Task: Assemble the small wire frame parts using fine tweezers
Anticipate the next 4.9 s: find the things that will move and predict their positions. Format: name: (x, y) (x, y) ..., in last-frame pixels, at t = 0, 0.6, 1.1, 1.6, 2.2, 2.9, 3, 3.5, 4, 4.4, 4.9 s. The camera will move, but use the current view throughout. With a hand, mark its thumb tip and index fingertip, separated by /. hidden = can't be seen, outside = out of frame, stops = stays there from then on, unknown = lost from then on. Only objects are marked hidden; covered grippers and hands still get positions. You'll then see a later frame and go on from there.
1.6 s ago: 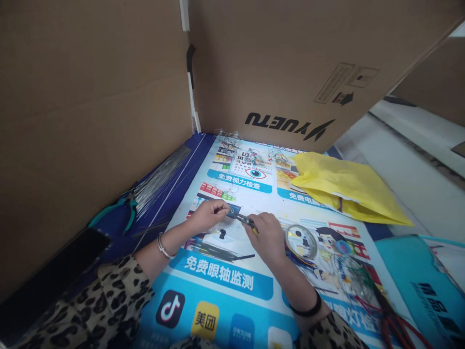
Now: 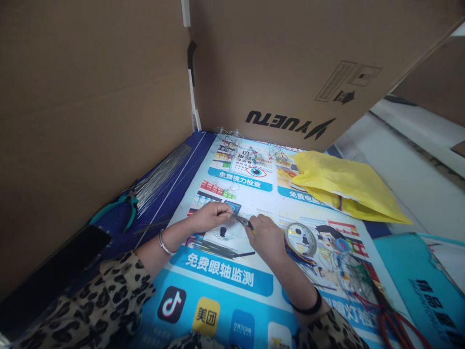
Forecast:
yellow-handled needle-nose pliers: (247, 224) (253, 221) (248, 226) (257, 218) (257, 219) (257, 218) (259, 217) (255, 225) (256, 221) (260, 220) (255, 223)
small silver wire ring frame: (231, 218) (226, 208) (229, 218) (234, 218) (235, 219) (237, 221) (238, 222) (239, 227) (238, 225) stops
left hand: (229, 216)/(231, 221) (227, 203)/(226, 207) (232, 206)/(228, 212) (235, 210)/(231, 217) (235, 210)/(235, 216) (237, 215)/(234, 220) (238, 218)/(235, 223) (243, 228)/(238, 233) (240, 222)/(236, 225) (239, 219)/(236, 222) (237, 214)/(234, 219)
right hand: (246, 226)/(251, 226) (247, 221)/(251, 222) (238, 229)/(244, 224) (250, 219)/(250, 212) (250, 220)/(248, 211) (250, 221)/(248, 210) (252, 219)/(249, 210) (246, 225)/(242, 223) (247, 223)/(248, 225) (251, 221)/(249, 223) (247, 223)/(251, 228)

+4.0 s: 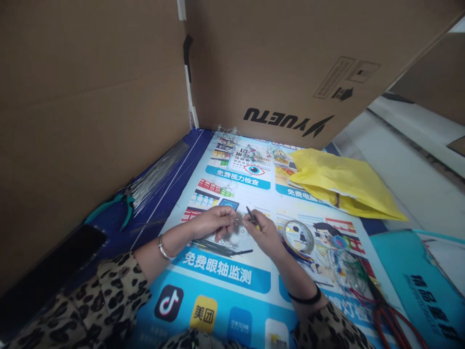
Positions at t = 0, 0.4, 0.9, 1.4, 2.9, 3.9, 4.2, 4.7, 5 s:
left hand: (237, 220)/(233, 224) (236, 217)/(234, 220) (234, 212)/(232, 217) (235, 211)/(233, 219) (241, 223)/(237, 229) (233, 206)/(233, 212) (234, 208)/(234, 215) (238, 215)/(235, 222) (236, 215)/(234, 223)
right hand: (245, 221)/(246, 223) (248, 219)/(247, 221) (245, 221)/(248, 226) (244, 224)/(246, 229) (243, 222)/(246, 226) (236, 230)/(239, 221) (238, 228)/(240, 222) (241, 223)/(243, 218) (242, 225)/(241, 209)

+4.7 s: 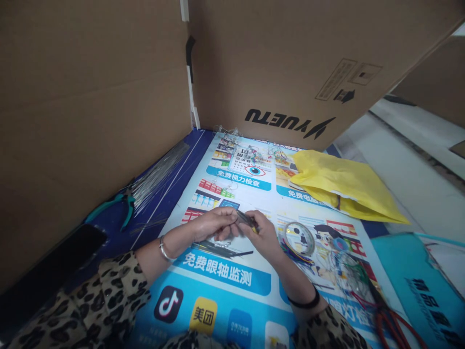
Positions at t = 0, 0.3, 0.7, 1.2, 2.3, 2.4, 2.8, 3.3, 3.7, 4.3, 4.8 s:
small silver wire ring frame: (232, 227) (233, 228) (232, 230) (233, 230) (231, 232) (231, 231) (231, 230) (233, 237) (233, 238) (236, 238) (238, 227)
left hand: (238, 217)/(235, 224) (237, 217)/(234, 224) (237, 221)/(235, 225) (238, 221)/(237, 227) (238, 219)/(238, 228) (238, 218)/(237, 227) (239, 227)/(238, 227) (230, 262)/(240, 246) (231, 262)/(240, 247) (240, 262)/(233, 252) (241, 214)/(237, 231)
right hand: (242, 224)/(243, 219) (242, 226)/(242, 210) (240, 229)/(240, 228) (242, 227)/(242, 228) (245, 222)/(247, 225) stops

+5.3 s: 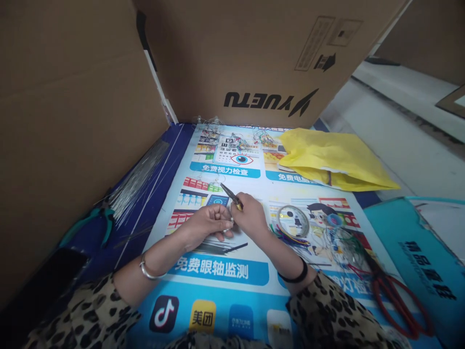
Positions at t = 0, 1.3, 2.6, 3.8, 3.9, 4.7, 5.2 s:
small silver wire ring frame: (227, 218) (222, 213) (218, 218) (218, 224) (217, 224) (221, 220) (217, 221)
left hand: (234, 225)/(230, 220) (223, 208)/(216, 209) (217, 200)/(220, 211) (225, 207)/(224, 218) (224, 207)/(224, 216) (224, 208)/(223, 214) (221, 202)/(223, 216)
right hand: (234, 204)/(234, 206) (229, 209)/(229, 205) (228, 212)/(228, 204) (231, 210)/(233, 207) stops

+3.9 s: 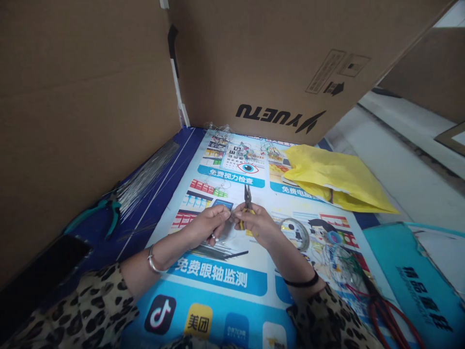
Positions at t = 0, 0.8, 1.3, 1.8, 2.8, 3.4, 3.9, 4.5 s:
yellow-handled needle-nose pliers: (248, 203) (247, 202) (246, 203) (245, 203) (246, 210) (238, 213) stops
small silver wire ring frame: (222, 228) (226, 224) (222, 225) (221, 224) (217, 215) stops
left hand: (231, 212)/(229, 221) (230, 213)/(228, 218) (228, 207)/(228, 220) (228, 209)/(227, 221) (221, 202)/(219, 209) (221, 203)/(220, 212) (222, 205)/(220, 212) (223, 207)/(219, 213)

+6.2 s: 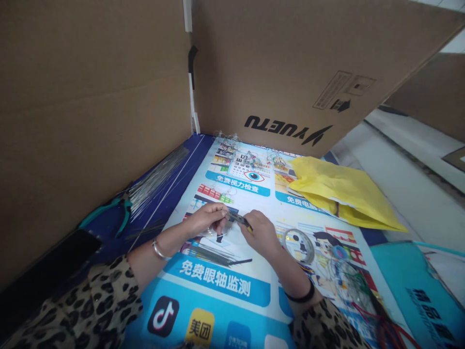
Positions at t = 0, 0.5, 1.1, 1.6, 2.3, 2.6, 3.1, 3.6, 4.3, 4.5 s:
yellow-handled needle-nose pliers: (244, 222) (241, 225) (242, 225) (242, 225) (244, 222) (244, 223) (244, 220) (238, 229) (226, 245) (224, 249)
small silver wire ring frame: (222, 222) (221, 224) (221, 224) (222, 224) (222, 219) (221, 218) (219, 217) (216, 214) stops
left hand: (230, 212)/(227, 219) (230, 217)/(227, 223) (230, 217)/(227, 222) (230, 215)/(226, 221) (229, 211)/(228, 211) (227, 207)/(223, 218) (224, 201)/(223, 216) (221, 197)/(222, 207) stops
right hand: (242, 224)/(244, 224) (244, 227)/(245, 227) (243, 228)/(244, 227) (241, 227)/(245, 228) (241, 225)/(245, 227) (240, 225)/(244, 227) (242, 222)/(245, 223) (235, 232)/(236, 230) (221, 254)/(224, 246) (221, 257)/(224, 249)

